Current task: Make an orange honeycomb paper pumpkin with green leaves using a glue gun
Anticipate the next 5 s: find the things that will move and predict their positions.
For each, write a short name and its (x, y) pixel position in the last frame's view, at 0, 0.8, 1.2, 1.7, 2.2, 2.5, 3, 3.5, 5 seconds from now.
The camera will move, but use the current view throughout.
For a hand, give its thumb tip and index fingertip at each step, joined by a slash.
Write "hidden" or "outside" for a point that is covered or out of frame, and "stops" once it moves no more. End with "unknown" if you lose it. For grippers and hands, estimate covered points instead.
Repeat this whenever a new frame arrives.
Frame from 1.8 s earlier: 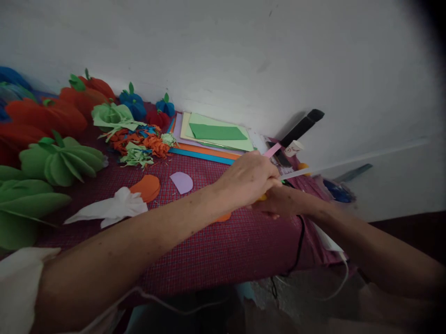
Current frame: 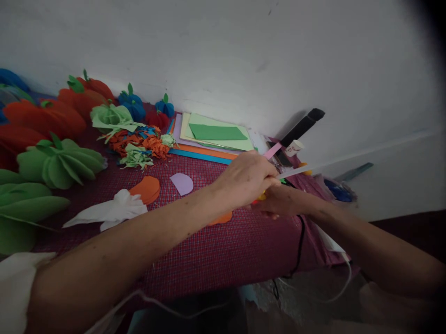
yellow glue gun: (261, 197) (256, 192) (261, 197) (267, 208) (264, 212) (300, 188) (280, 185) (274, 191) (280, 194)
long translucent glue stick: (352, 156) (338, 148) (348, 155) (369, 171) (370, 164) outside (275, 230) (256, 227) (256, 245)
orange paper pumpkin with green leaves: (221, 218) (221, 218) (221, 218) (221, 218) (221, 218) (221, 218) (221, 218) (221, 218) (220, 209)
left hand: (277, 178)/(272, 186) (272, 174)/(265, 182) (279, 180)/(273, 186) (289, 194)/(282, 199) (290, 201)/(284, 201) (281, 164)/(274, 143) (213, 228)/(207, 192) (215, 230)/(207, 198) (202, 203)/(201, 182)
right hand: (250, 207)/(259, 213) (246, 204)/(255, 209) (250, 207)/(259, 213) (256, 219)/(268, 226) (249, 231)/(262, 235) (297, 213)/(283, 203) (280, 194)/(282, 186) (278, 209)/(278, 189) (237, 208)/(226, 201)

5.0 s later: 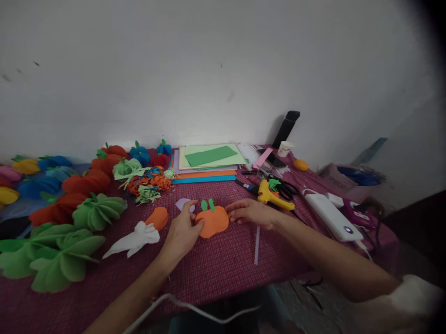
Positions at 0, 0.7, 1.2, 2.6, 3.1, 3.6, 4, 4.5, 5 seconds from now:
left hand: (202, 219)/(199, 203) (201, 221)/(201, 210) (197, 227)/(203, 231) (199, 234)/(208, 234) (207, 238)/(213, 237) (208, 237)/(214, 234) (210, 237)/(219, 231) (209, 237)/(218, 231) (207, 240)/(218, 231)
right hand: (231, 217)/(222, 213) (232, 224)/(228, 206) (223, 242)/(220, 233) (227, 237)/(224, 227) (222, 217)/(225, 218) (223, 214)/(227, 216) (225, 216)/(224, 215) (235, 230)/(222, 228) (233, 225)/(220, 224)

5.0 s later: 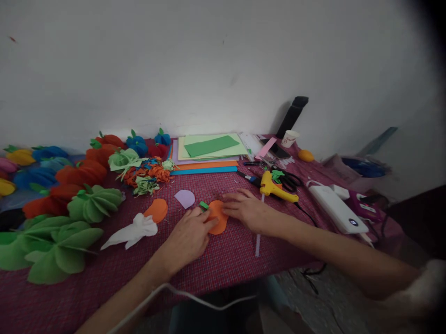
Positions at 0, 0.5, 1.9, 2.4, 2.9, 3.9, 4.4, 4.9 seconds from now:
orange paper pumpkin with green leaves: (217, 216) (218, 218) (217, 218) (218, 216) (214, 219) (216, 216) (216, 197) (226, 187)
left hand: (207, 231)/(219, 223) (206, 231)/(218, 225) (223, 235)/(219, 217) (223, 238)/(218, 219) (205, 229)/(203, 234) (202, 228)/(201, 232) (212, 205)/(207, 198) (223, 190)/(221, 194)
right hand: (234, 217)/(221, 215) (224, 215)/(213, 212) (242, 229)/(222, 221) (238, 220)/(219, 213) (232, 198)/(224, 192) (219, 208)/(220, 207) (229, 197)/(231, 195) (237, 193)/(234, 182)

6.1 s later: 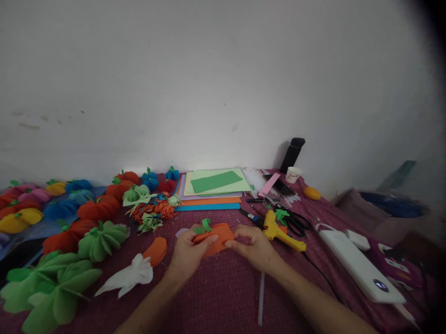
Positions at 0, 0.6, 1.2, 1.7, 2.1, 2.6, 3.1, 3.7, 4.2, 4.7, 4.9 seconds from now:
orange paper pumpkin with green leaves: (215, 238) (216, 238) (218, 244) (208, 224) (204, 221) (213, 226) (215, 231) (216, 227) (217, 230) stops
left hand: (216, 236)/(215, 235) (218, 235)/(217, 231) (222, 242)/(220, 240) (212, 230)/(208, 223) (208, 227)/(205, 220) (213, 234)/(211, 232) (214, 236)/(210, 239) (216, 236)/(211, 233) (217, 237)/(212, 238) (217, 237)/(212, 244) (216, 237)/(211, 244)
right hand: (225, 243)/(230, 248) (224, 246)/(226, 244) (228, 234)/(230, 241) (223, 239)/(226, 220) (229, 235)/(230, 237) (236, 236)/(230, 222) (238, 236)/(230, 223) (243, 228)/(235, 217) (243, 232)/(236, 224) (240, 234)/(234, 222) (241, 236)/(234, 224)

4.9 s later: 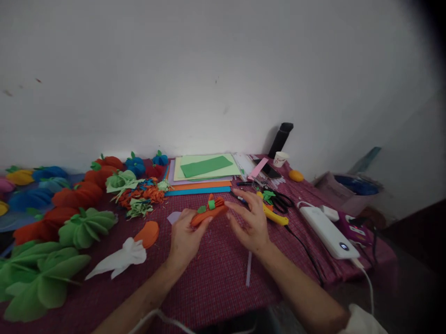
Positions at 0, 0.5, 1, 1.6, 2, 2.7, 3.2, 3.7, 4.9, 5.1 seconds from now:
orange paper pumpkin with green leaves: (210, 212) (209, 211) (208, 210) (211, 211) (216, 217) (218, 222) (217, 220) (210, 213) stops
left hand: (208, 217)/(204, 224) (208, 217)/(204, 221) (205, 216)/(203, 217) (207, 218)/(206, 223) (211, 222)/(210, 227) (215, 226)/(213, 230) (215, 224)/(214, 224) (210, 217)/(209, 212) (214, 218)/(214, 211) (211, 216)/(214, 210)
right hand: (232, 214)/(225, 204) (231, 218)/(224, 212) (228, 225)/(220, 217) (224, 232)/(217, 223) (223, 223)/(220, 216) (222, 220)/(220, 219) (222, 220)/(221, 217) (222, 219)/(224, 223) (224, 218)/(221, 210) (234, 206)/(229, 200)

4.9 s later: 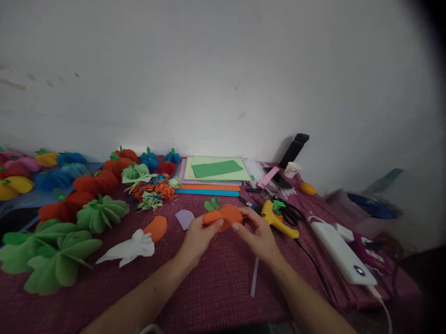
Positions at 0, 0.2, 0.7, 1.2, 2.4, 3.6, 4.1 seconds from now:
orange paper pumpkin with green leaves: (223, 217) (222, 215) (220, 206) (223, 209) (225, 218) (220, 218) (229, 218)
left hand: (225, 220)/(225, 214) (223, 218)/(224, 212) (221, 217)/(221, 212) (223, 222)/(221, 215) (230, 230)/(232, 226) (222, 224)/(223, 228) (229, 228)/(226, 219)
right hand: (235, 222)/(233, 213) (246, 211)/(241, 204) (237, 222)/(237, 208) (237, 221)/(233, 217) (236, 232)/(231, 230) (233, 224)/(230, 221) (237, 217)/(234, 213)

